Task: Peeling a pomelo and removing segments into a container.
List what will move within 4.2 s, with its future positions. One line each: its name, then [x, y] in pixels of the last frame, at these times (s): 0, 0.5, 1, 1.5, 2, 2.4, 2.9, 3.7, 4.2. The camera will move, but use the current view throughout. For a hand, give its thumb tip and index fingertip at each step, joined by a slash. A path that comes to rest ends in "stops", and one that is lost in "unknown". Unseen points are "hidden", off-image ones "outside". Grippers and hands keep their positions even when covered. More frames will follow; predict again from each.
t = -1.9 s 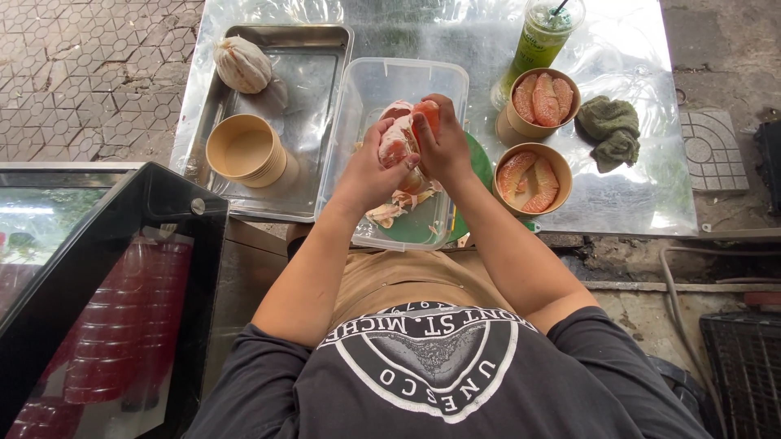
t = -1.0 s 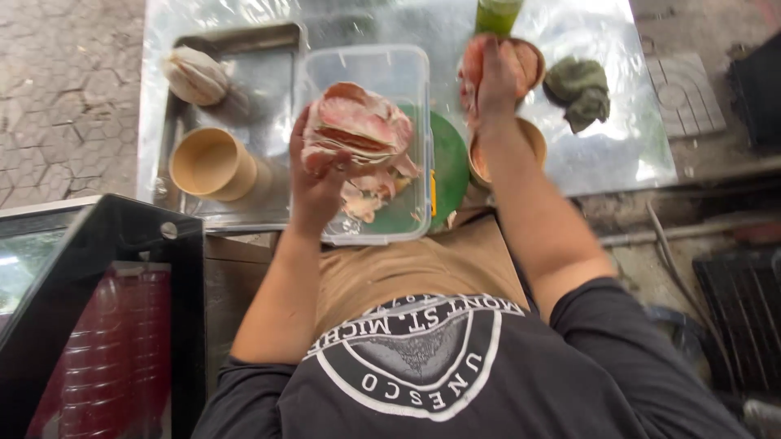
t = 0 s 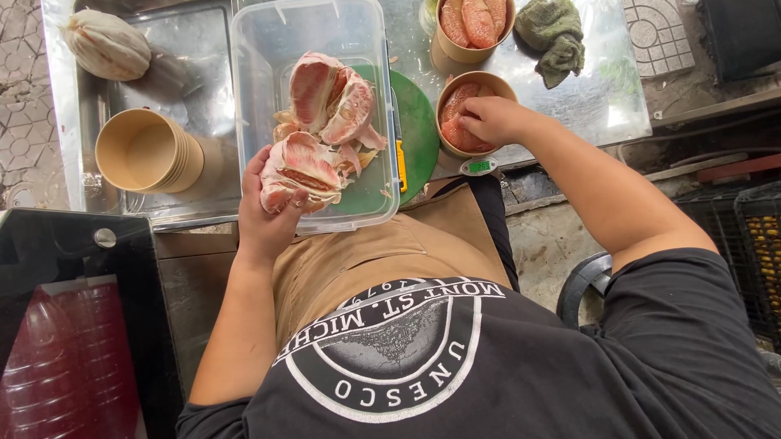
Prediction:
pomelo section with white membrane: [300, 174] [284, 166] [273, 157] [296, 167] [303, 172] [310, 175] [307, 175] [253, 151] [210, 134]
peeled pink pomelo segment: hidden hidden hidden hidden hidden hidden hidden [248, 141] [208, 122]
left hand: [306, 190]/[274, 151] [285, 182]/[249, 158] [245, 162]/[238, 144] [298, 166]/[274, 138] [310, 167]/[293, 145] [316, 169]/[296, 147] [311, 173]/[295, 147] [210, 143]/[232, 118] [157, 142]/[168, 114]
right hand: [460, 122]/[462, 115] [456, 111]/[455, 101] [411, 122]/[406, 104] [310, 174]/[296, 116] [322, 180]/[304, 135] [325, 178]/[307, 141] [335, 173]/[309, 145] [337, 141]/[327, 102] [330, 161]/[328, 122]

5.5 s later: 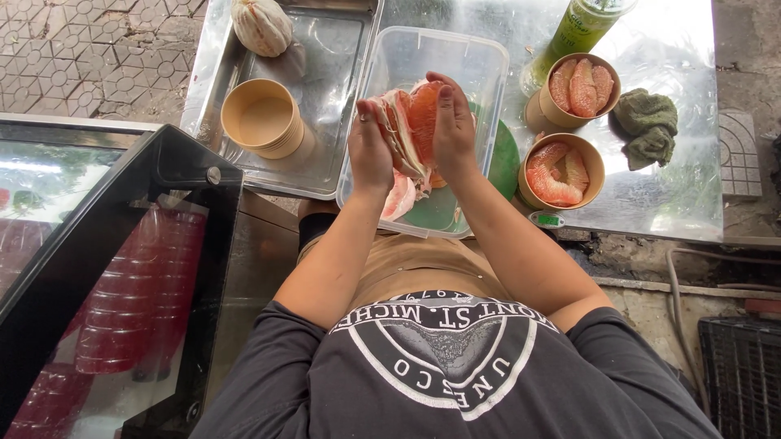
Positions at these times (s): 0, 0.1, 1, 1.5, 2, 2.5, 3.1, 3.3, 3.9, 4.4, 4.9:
pomelo section with white membrane: [400, 134] [401, 134] [379, 161] [390, 179] [387, 180] [384, 175] [380, 146] [389, 144] [404, 140] [395, 135] [364, 129]
peeled pink pomelo segment: [423, 118] [424, 118] [570, 95] [575, 171] [572, 164] stops
left hand: [359, 109]/[393, 104] [364, 109]/[393, 105] [345, 113]/[380, 121] [361, 130]/[395, 145] [354, 130]/[389, 142] [344, 126]/[387, 133] [357, 131]/[379, 117] [366, 136]/[371, 119] [388, 142]/[415, 130] [373, 135]/[412, 123] [349, 139]/[357, 97]
right hand: [451, 89]/[433, 77] [446, 90]/[430, 77] [576, 66]/[559, 72] [560, 148]/[563, 149] [567, 148]/[568, 140] [572, 138]/[573, 130] [511, 126]/[510, 117] [436, 166]/[448, 137] [424, 156]/[415, 132] [436, 153]/[440, 148] [453, 173]/[442, 160]

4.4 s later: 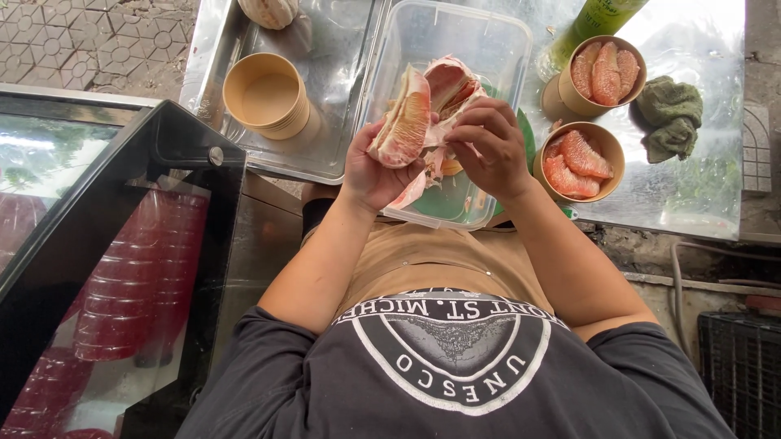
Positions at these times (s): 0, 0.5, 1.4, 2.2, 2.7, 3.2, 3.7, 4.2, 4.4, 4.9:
pomelo section with white membrane: [404, 119] [372, 112] [425, 155] [391, 117] [385, 115] [402, 120] [408, 123] [396, 124] [400, 129] [411, 139]
left hand: [381, 119]/[423, 107] [356, 122]/[366, 77] [408, 166]/[428, 124] [396, 139]/[376, 92] [374, 124]/[369, 86] [394, 135]/[389, 90] [414, 143]/[400, 92] [381, 139]/[387, 92] [398, 139]/[382, 97] [418, 155]/[407, 108]
right hand: [447, 139]/[452, 134] [462, 161]/[451, 147] [463, 110]/[467, 108] [427, 154]/[422, 125] [447, 161]/[448, 150] [458, 150]/[455, 129] [437, 148]/[440, 142] [456, 138]/[446, 132] [437, 143]/[438, 134] [437, 135]/[437, 138]

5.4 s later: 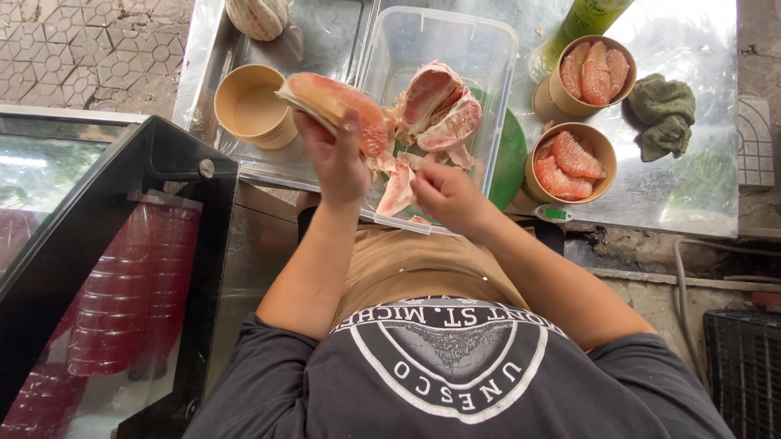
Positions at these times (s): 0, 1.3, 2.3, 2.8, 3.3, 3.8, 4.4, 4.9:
pomelo section with white membrane: [338, 110] [409, 122] [415, 135] [414, 130] [408, 127] [409, 131] [413, 138] [415, 145]
broken pale pomelo segment: hidden hidden [430, 124] [428, 124] [423, 120] [428, 125] [431, 130] [456, 139]
left hand: [350, 116]/[325, 92] [411, 134]/[404, 108] [413, 136]/[411, 107] [427, 131]/[413, 104] [419, 129]/[408, 113] [411, 131]/[416, 115] [423, 137]/[427, 126] [410, 135]/[430, 118]
right hand: [416, 180]/[422, 193] [429, 118]/[426, 85] [438, 114]/[428, 94] [437, 117]/[426, 98] [431, 115]/[421, 98] [430, 113]/[424, 102] [427, 130]/[426, 104] [455, 115]/[441, 111]

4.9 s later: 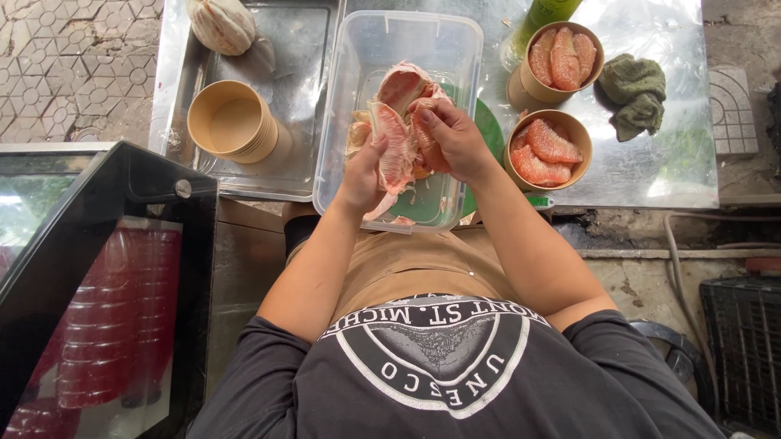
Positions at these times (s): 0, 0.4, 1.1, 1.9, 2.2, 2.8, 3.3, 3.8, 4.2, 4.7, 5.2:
pomelo section with white membrane: [389, 146] [402, 150] [399, 149] [419, 173] hidden hidden hidden hidden hidden [438, 149] [368, 114]
broken pale pomelo segment: [428, 137] [453, 139] [447, 147] [492, 123] [259, 119] [254, 148] [264, 142] [255, 145] [256, 147] [218, 151] [218, 151]
left hand: [382, 137]/[402, 119] [393, 140]/[410, 119] [403, 142]/[405, 122] [428, 188]/[421, 168] [440, 214]/[429, 183] [423, 189]/[418, 169] [388, 292]/[388, 267] [370, 302]/[373, 276] [424, 171]/[427, 147] [432, 146]/[439, 143] [353, 105]/[373, 102]
right hand: [424, 113]/[411, 111] [447, 118]/[432, 116] [448, 120]/[435, 121] [500, 85]/[489, 89] [256, 103]/[260, 108] [252, 146]/[262, 145] [266, 152]/[264, 132] [278, 152]/[265, 131] [278, 150]/[273, 137] [269, 78]/[238, 33] [466, 111]/[471, 98]

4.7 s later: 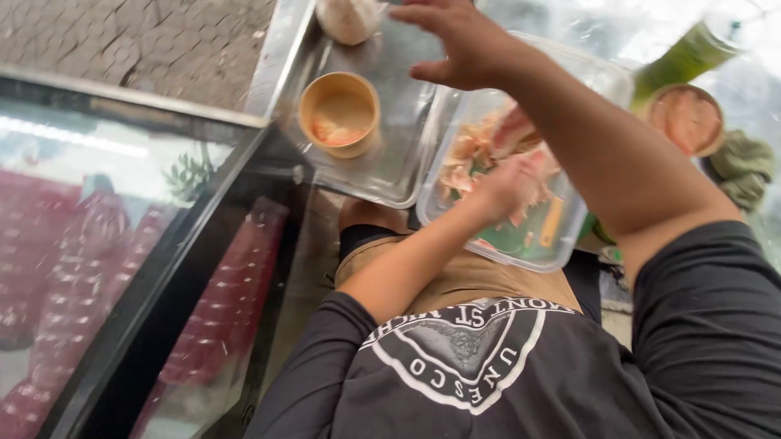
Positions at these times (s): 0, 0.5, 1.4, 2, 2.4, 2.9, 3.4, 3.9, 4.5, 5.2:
pomelo section with white membrane: [532, 177] [487, 129] [510, 154] [521, 162] [522, 163] [467, 131] [486, 144] [509, 170] [517, 174] [515, 173]
yellow-handled knife: [554, 212] hidden hidden hidden hidden hidden hidden hidden [600, 241] [539, 192]
left hand: [529, 173]/[532, 171] [478, 116]/[494, 117] [508, 150]/[510, 132] [539, 182]/[527, 137] [521, 181]/[521, 135] [476, 132]/[450, 108] [496, 154]/[483, 119] [519, 174]/[514, 143] [528, 204]/[519, 151] [521, 207]/[524, 150]
right hand: [414, 70]/[399, 17] [592, 153]/[598, 141] [529, 165]/[532, 161] [536, 166]/[530, 172] [553, 145]/[552, 159] [553, 185]/[557, 190] [597, 195]/[587, 202] [529, 209]/[547, 194] [591, 239]/[593, 225] [541, 212]/[552, 167]

